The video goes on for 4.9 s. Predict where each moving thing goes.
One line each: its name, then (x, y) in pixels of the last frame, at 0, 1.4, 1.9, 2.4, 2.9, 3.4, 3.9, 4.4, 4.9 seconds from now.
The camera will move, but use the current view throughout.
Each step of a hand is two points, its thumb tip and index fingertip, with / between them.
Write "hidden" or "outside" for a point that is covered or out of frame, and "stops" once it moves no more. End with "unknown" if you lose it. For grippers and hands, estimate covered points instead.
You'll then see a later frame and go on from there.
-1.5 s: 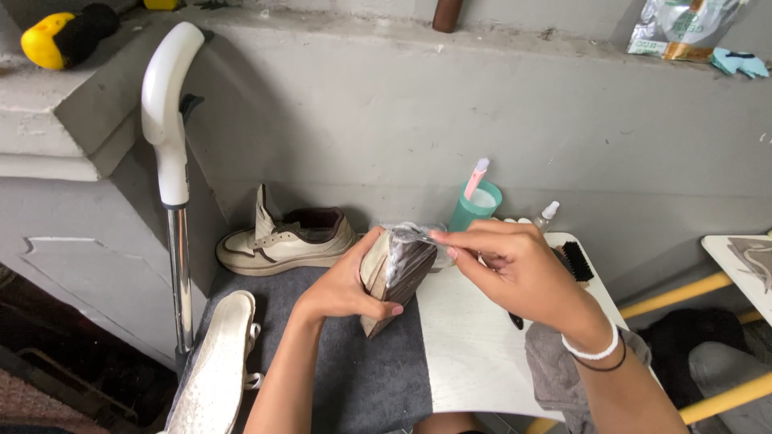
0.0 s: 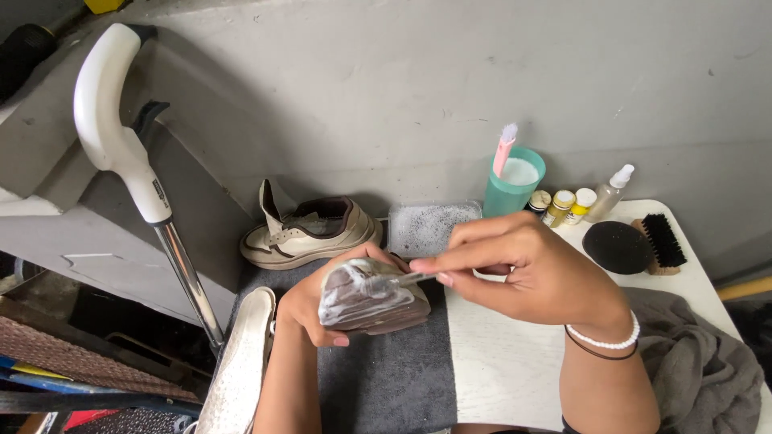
cream sneaker with brown sole: (374, 301) (382, 288) (381, 284) (382, 280) (385, 280) (386, 275) stops
clear toothbrush: (413, 277) (412, 280) (415, 273) (418, 263) (404, 278) (398, 255) (394, 254) (398, 266) (402, 245)
left hand: (345, 344)/(392, 274) (359, 327)/(387, 258) (360, 325)/(387, 250) (362, 321)/(383, 243) (362, 319)/(381, 241) (365, 315)/(383, 237) stops
right hand: (442, 280)/(409, 266) (443, 284)/(411, 273) (448, 277)/(416, 266) (454, 268)/(422, 259) (437, 274)/(404, 259) (430, 264)/(400, 247) (418, 267)/(389, 250) (432, 261)/(399, 244) (427, 255)/(398, 235)

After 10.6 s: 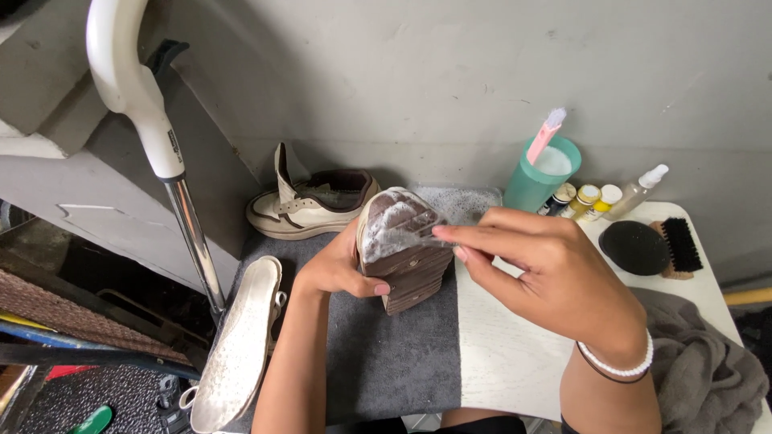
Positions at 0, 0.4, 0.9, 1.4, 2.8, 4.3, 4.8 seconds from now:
clear toothbrush: (433, 239) (444, 224) (442, 228) (439, 233) (432, 239) (439, 221) (445, 216)
right hand: (465, 247)/(436, 227) (468, 235)/(442, 213) (467, 241)/(441, 219) (466, 244)/(438, 224) (461, 242)/(435, 223) (463, 238)/(437, 217) (466, 231)/(442, 208)

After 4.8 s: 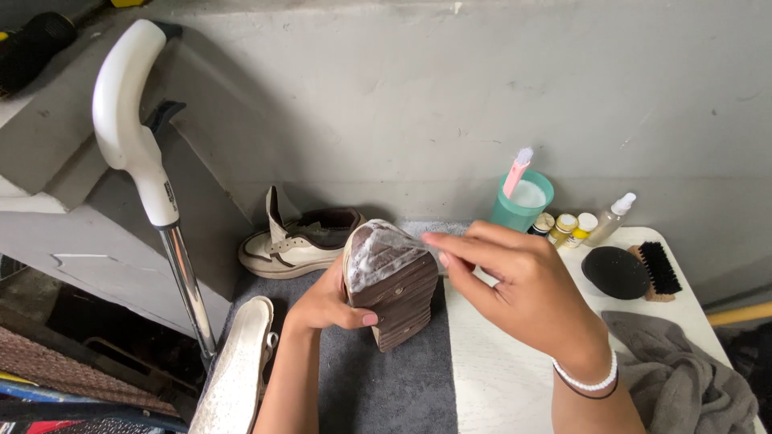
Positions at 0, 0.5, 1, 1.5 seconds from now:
clear toothbrush: (425, 246) (420, 263) (423, 250) (415, 259)

